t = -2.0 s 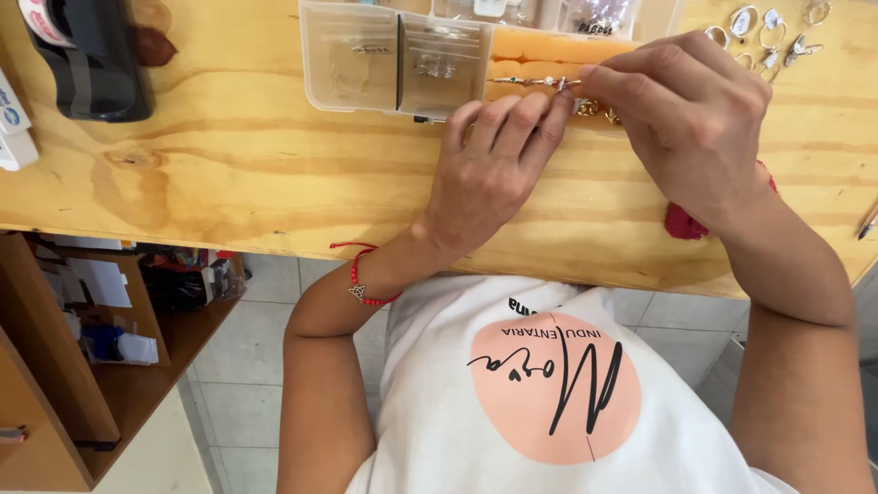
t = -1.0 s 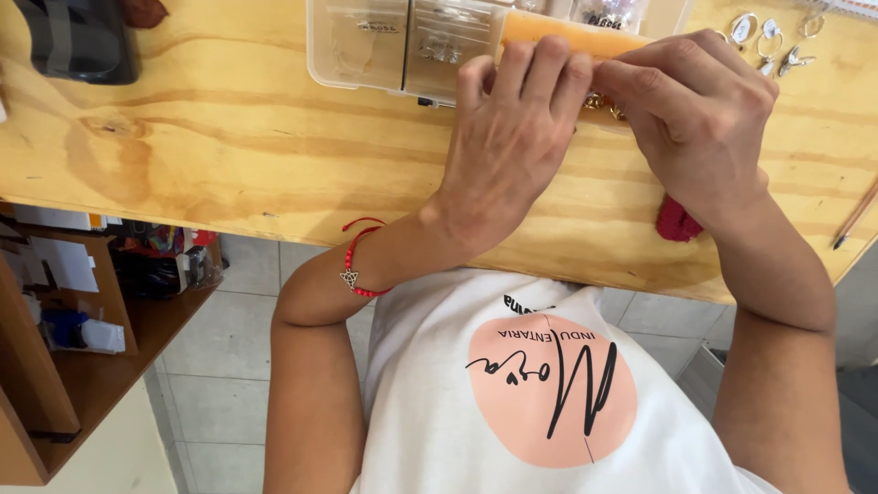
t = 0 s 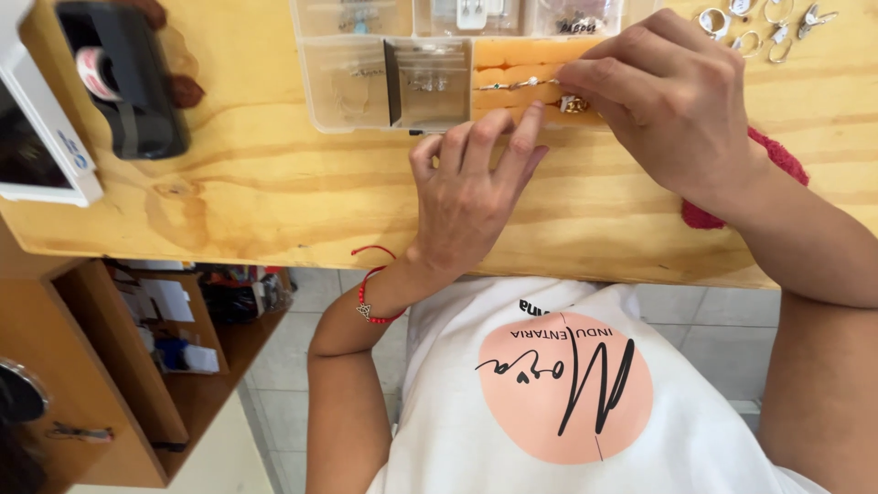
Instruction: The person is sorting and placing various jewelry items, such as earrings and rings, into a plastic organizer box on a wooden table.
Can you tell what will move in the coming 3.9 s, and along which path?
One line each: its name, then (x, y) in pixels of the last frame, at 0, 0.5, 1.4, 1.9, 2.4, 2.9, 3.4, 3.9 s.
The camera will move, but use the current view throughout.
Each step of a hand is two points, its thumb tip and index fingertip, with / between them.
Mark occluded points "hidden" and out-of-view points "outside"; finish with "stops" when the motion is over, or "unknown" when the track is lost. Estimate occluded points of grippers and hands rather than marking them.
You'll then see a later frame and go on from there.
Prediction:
thin jeweled ring with white tag: (778, 8) hidden hidden hidden hidden (643, 77) (648, 67) (628, 58)
left hand: (545, 139)/(534, 106) (540, 128)/(534, 77) (506, 157)/(485, 98) (529, 198)/(502, 135) (551, 183)/(544, 135) (617, 112)/(607, 83) (624, 101)/(610, 68) (623, 121)/(597, 72)
right hand: (577, 53)/(567, 77) (598, 71)/(565, 73) unknown

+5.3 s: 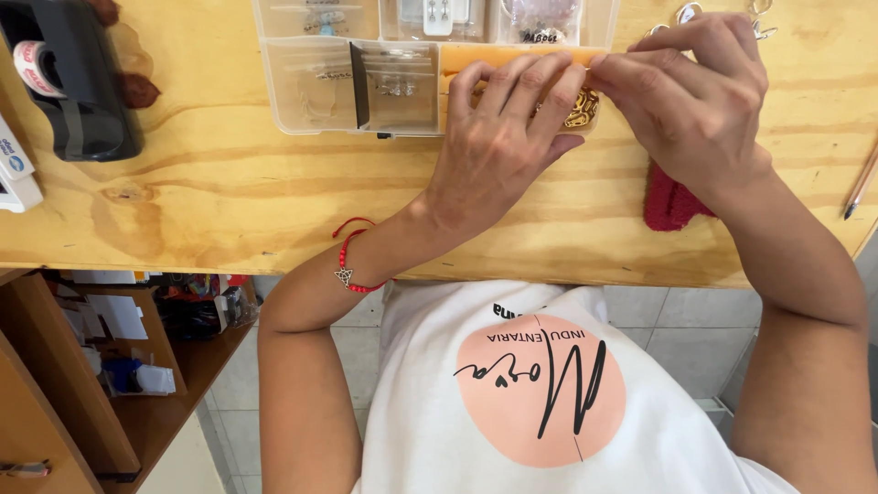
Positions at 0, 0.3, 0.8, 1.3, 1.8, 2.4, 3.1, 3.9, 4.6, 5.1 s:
small silver ring with white tag: hidden hidden hidden hidden hidden hidden hidden (704, 58) (712, 81) (579, 227)
left hand: (592, 122)/(574, 65) (594, 121)/(577, 68) (598, 120)/(583, 61) (599, 123)/(583, 58) (591, 124)/(583, 67) (600, 132)/(582, 66) (599, 119)/(594, 59) (580, 158)/(561, 111) (590, 190)/(589, 148) (566, 228)/(561, 218)
right hand: (592, 59)/(598, 62) (595, 59)/(613, 56) (594, 66)/(601, 61) (595, 64)/(601, 60) (608, 56)/(620, 61) (618, 53)/(624, 83) (606, 63)/(609, 67) (708, 54)/(720, 57) (706, 77)/(712, 81) (583, 244)/(583, 223)

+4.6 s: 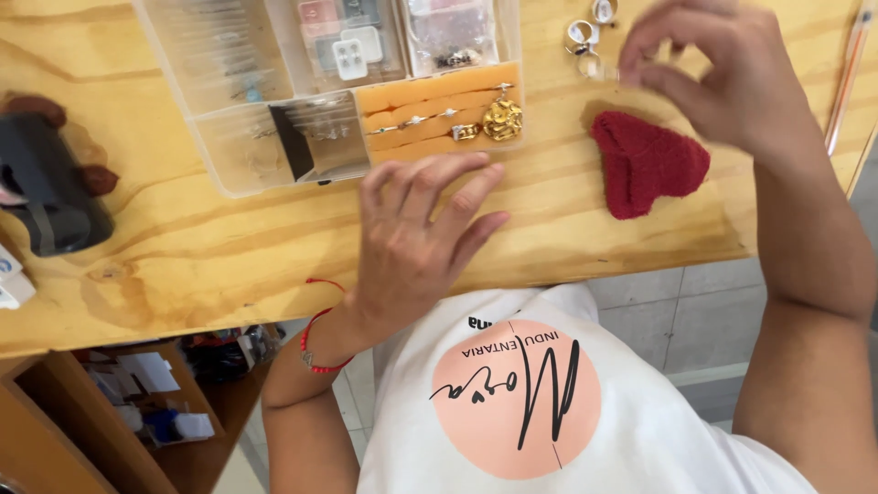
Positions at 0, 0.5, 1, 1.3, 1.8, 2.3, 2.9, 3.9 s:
small silver ring with white tag: (627, 75) (502, 249) (461, 261) (458, 255) (441, 260) (449, 249) (478, 98) (481, 111)
left hand: (508, 211)/(498, 171) (487, 253)/(482, 244) (471, 269)/(449, 247) (446, 257)/(439, 254) (435, 259)/(428, 260) (438, 252)/(432, 240) (441, 145)/(454, 121) (442, 142)/(453, 121)
right hand: (626, 70)/(630, 74) (514, 263)/(511, 242) (471, 264)/(471, 248) (469, 254)/(473, 238) (450, 251)/(448, 248) (465, 241)/(465, 238) (484, 81)/(493, 98) (476, 96)/(495, 100)

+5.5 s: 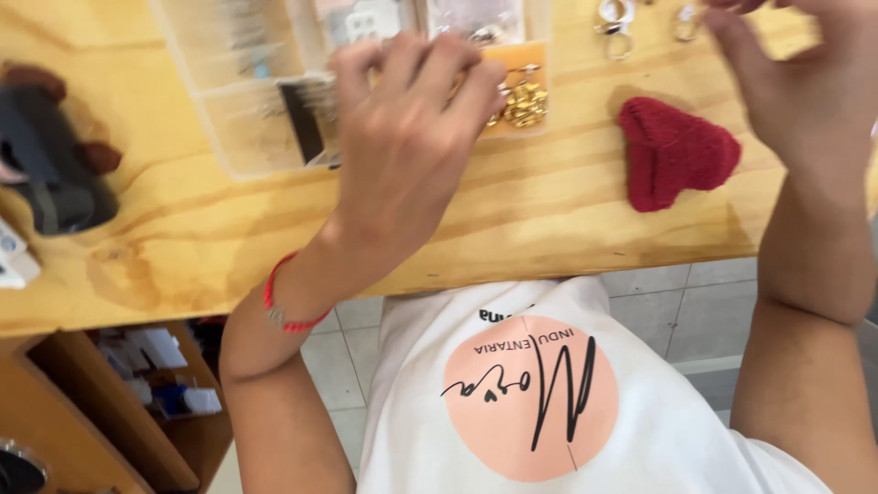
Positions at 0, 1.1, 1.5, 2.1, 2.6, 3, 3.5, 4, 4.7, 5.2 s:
thin band ring with white tag: (619, 45) (513, 155) (475, 134) (458, 176) (486, 207) (484, 146) (448, 135) (454, 130) (447, 130) hidden
left hand: (493, 61)/(479, 86) (418, 161)/(412, 152) (411, 160)/(426, 154) (424, 174)/(410, 169) (464, 216)/(458, 210) (423, 166)/(432, 140) (424, 160)/(434, 140) (384, 155)/(407, 140) (396, 110)/(397, 138) (395, 108)/(402, 129)
right hand: outside/(732, 20) (511, 140)/(524, 139) (479, 109)/(489, 122) (476, 160)/(479, 159) (485, 205)/(504, 196) (475, 139)/(492, 140) (450, 131)/(451, 127) (463, 121)/(466, 130) (455, 124)/(459, 120) (465, 113)/(454, 122)

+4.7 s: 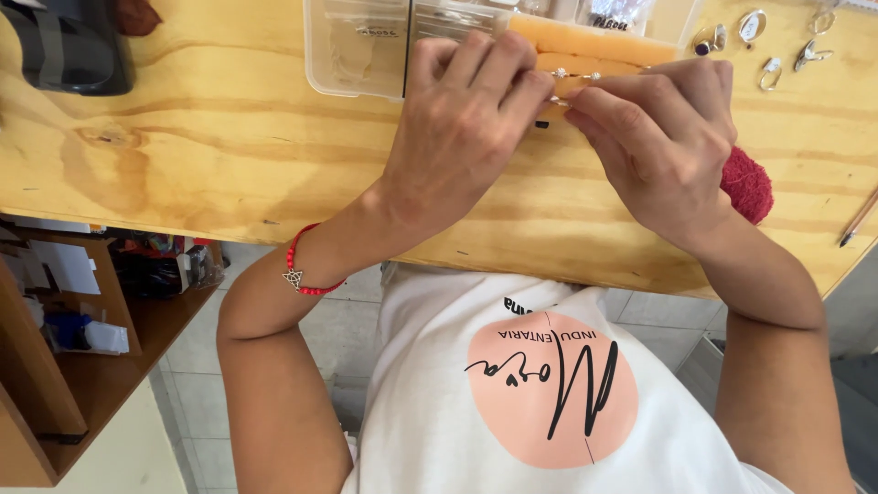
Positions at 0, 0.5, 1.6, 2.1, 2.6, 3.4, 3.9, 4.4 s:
slim ring with dangling white tag: (770, 74) (770, 74) (770, 74) (770, 74) (770, 74) (765, 172) (634, 256) (572, 229)
left hand: (538, 61)/(525, 92) (534, 59)/(530, 84) (532, 58)/(528, 101) (535, 76)/(549, 81) (593, 137)/(602, 116) (630, 244)/(639, 223) (616, 246)/(645, 237) (559, 225)/(552, 220)
right hand: (572, 97)/(580, 94) (587, 89)/(575, 95) (580, 80)/(572, 97) (571, 84)/(577, 89) outside (766, 159)/(786, 159) (636, 245)/(624, 245) (579, 226)/(583, 225)

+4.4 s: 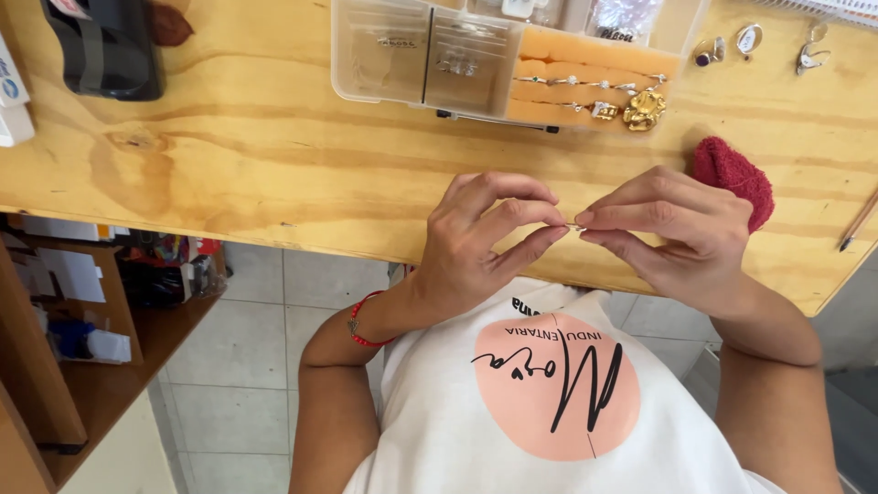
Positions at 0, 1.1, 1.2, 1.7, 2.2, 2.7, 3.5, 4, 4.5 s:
slim ring with dangling white tag: (575, 226) (563, 207) (561, 212) (562, 116) (541, 117) hidden hidden hidden (541, 103)
left hand: (563, 223)/(556, 218) (544, 214)/(546, 199) (545, 213)/(542, 203) (508, 134)/(530, 111) (511, 130)/(523, 119) (529, 93)/(524, 110) (509, 68)/(510, 101) (533, 87)/(520, 104) (491, 63)/(499, 94)
right hand: (582, 224)/(586, 223) (568, 203)/(591, 200) (569, 210)/(587, 205) (557, 103)/(577, 112) (545, 94)/(551, 111) (555, 83)/(565, 95) (553, 93)/(559, 99) (569, 82)/(569, 96) (553, 85)/(558, 97)

